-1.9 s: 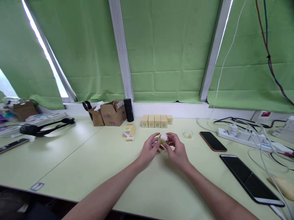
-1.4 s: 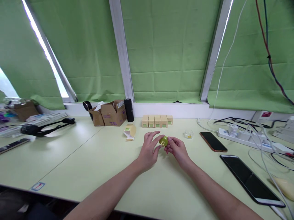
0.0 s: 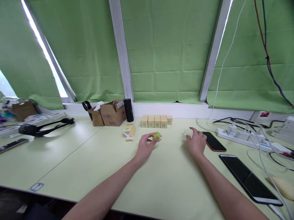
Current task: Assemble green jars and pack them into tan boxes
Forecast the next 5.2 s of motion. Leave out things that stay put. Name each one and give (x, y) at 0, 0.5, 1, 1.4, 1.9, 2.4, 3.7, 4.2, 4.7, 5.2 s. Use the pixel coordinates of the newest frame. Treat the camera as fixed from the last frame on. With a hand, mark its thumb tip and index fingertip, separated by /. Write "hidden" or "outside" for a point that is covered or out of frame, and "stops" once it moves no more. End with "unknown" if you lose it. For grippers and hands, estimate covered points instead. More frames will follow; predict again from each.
green lid with white insert: (157, 136) (156, 136) (154, 133) (154, 133) (154, 133) (155, 133) (160, 139) (161, 140) (162, 138) (163, 138)
small clear jar: (188, 134) (179, 134) (170, 139) (170, 139) (167, 139) (166, 142) (163, 144) stops
left hand: (157, 137)/(156, 135) (157, 136)/(156, 135) (154, 134)/(154, 134) (154, 134)/(155, 134) (154, 134)/(154, 134) (154, 134)/(155, 134) (160, 141)/(159, 137) (160, 142)/(159, 137) (161, 143)/(159, 136) (158, 141)/(159, 136)
right hand: (188, 135)/(189, 129) (181, 133)/(182, 135) (176, 133)/(171, 131) (176, 133)/(171, 132) (169, 139)/(169, 135) (164, 146)/(166, 137) (164, 144)/(165, 139) (163, 145)/(163, 138) (165, 141)/(165, 135) (167, 139)/(165, 135)

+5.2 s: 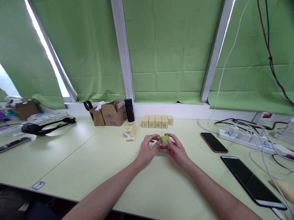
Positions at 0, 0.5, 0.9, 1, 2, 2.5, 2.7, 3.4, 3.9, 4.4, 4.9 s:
green lid with white insert: (164, 139) (169, 136) (167, 138) (167, 138) (162, 142) (161, 146) stops
small clear jar: (164, 143) (170, 141) (168, 141) (166, 141) (163, 146) (161, 151) stops
small tan box with green label: (130, 131) (130, 131) (130, 131) (130, 131) (130, 131) (130, 131) (130, 131) (132, 130) (132, 129) (149, 116) (174, 130)
left hand: (159, 141)/(159, 136) (158, 140)/(159, 138) (158, 140)/(159, 137) (160, 141)/(159, 136) (163, 148)/(162, 138) (162, 153)/(163, 144) (161, 152)/(161, 141) (135, 134)/(133, 132) (135, 136)/(134, 137) (148, 135)/(151, 125) (162, 151)/(169, 143)
right hand: (168, 139)/(166, 135) (173, 136)/(170, 136) (172, 136)/(169, 136) (172, 137)/(169, 136) (175, 135)/(175, 135) (173, 137)/(174, 136) (173, 137)/(173, 136) (173, 137)/(173, 136) (172, 138)/(171, 136) (171, 137)/(170, 135) (172, 135)/(172, 132)

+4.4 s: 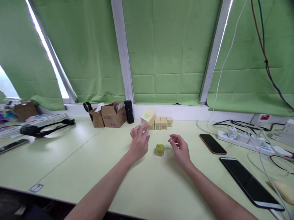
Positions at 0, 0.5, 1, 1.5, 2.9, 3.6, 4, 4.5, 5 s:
small tan box with green label: (148, 118) (173, 132) (172, 134) (159, 142) (156, 132) (161, 135) stops
left hand: (147, 137)/(151, 126) (161, 152)/(169, 145) (156, 147)/(157, 141) (154, 145)/(155, 138) (152, 136)/(149, 131) (157, 144)/(157, 135) stops
right hand: (170, 138)/(170, 137) (172, 136)/(171, 133) (169, 140)/(171, 136) (168, 149)/(163, 140) (167, 148)/(161, 137) (168, 144)/(163, 137) (165, 146)/(162, 138) stops

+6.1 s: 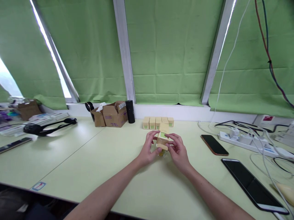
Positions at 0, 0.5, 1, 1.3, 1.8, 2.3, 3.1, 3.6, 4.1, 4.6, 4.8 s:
green lid with white insert: (161, 148) (161, 148) (161, 148) (161, 148) (161, 148) (161, 148) (161, 148) (165, 146) (169, 144) stops
small clear jar: (162, 154) (162, 154) (162, 154) (162, 154) (162, 154) (162, 154) (162, 154) (165, 150) (168, 149) stops
small tan box with green label: (163, 137) (161, 135) (162, 135) (162, 135) (162, 135) (161, 131) (152, 133) (154, 139) (157, 146) (158, 146) (158, 148)
left hand: (162, 148)/(160, 133) (159, 144)/(157, 133) (159, 143)/(159, 133) (160, 142)/(161, 134) (160, 142)/(161, 136) (159, 143)/(159, 133) (153, 135)/(149, 129) (155, 141)/(152, 133) (155, 141)/(151, 134) (155, 138)/(155, 134) (154, 139)/(155, 133)
right hand: (167, 143)/(165, 136) (165, 146)/(163, 137) (164, 146)/(163, 137) (166, 145)/(164, 138) (167, 144)/(163, 140) (163, 147)/(160, 139) (164, 151)/(159, 140) (169, 150)/(165, 142) (172, 149)/(170, 143) stops

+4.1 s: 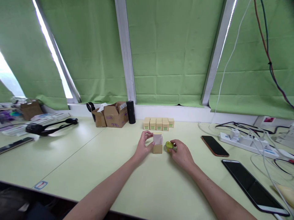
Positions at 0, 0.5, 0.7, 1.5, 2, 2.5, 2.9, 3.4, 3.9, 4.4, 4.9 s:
green lid with white insert: (169, 145) (169, 145) (170, 145) (168, 139) (167, 142) (165, 146) (162, 147) (162, 149) stops
small clear jar: (169, 150) (168, 149) (169, 149) (163, 140) (164, 144) (163, 149) (162, 151) hidden hidden hidden hidden
small tan box with green label: (158, 146) (158, 147) (158, 149) (163, 155) stops
left hand: (155, 142)/(151, 135) (155, 139)/(156, 135) (155, 140)/(155, 134) (159, 144)/(161, 138) (157, 146)/(160, 139) (156, 147)/(160, 138) (156, 147)/(160, 139) (157, 147)/(160, 139) (157, 146)/(160, 139) (159, 143)/(160, 139) (162, 145)/(160, 140)
right hand: (172, 149)/(170, 143) (172, 149)/(170, 143) (172, 149)/(170, 142) (169, 144)/(170, 136) (170, 147)/(168, 139) (169, 152)/(165, 144) (167, 148)/(165, 148) (166, 147)/(163, 149) (166, 147)/(163, 149) (173, 143)/(169, 142) (173, 143)/(171, 140)

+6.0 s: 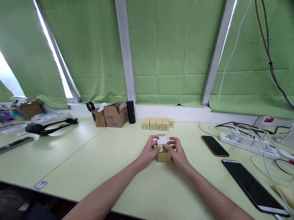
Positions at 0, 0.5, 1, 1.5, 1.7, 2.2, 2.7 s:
right hand: (167, 145)/(169, 139) (166, 146)/(168, 140) (166, 146)/(167, 141) (167, 149)/(166, 148) (167, 150)/(166, 150) (168, 152)/(167, 152) (168, 153)/(169, 155)

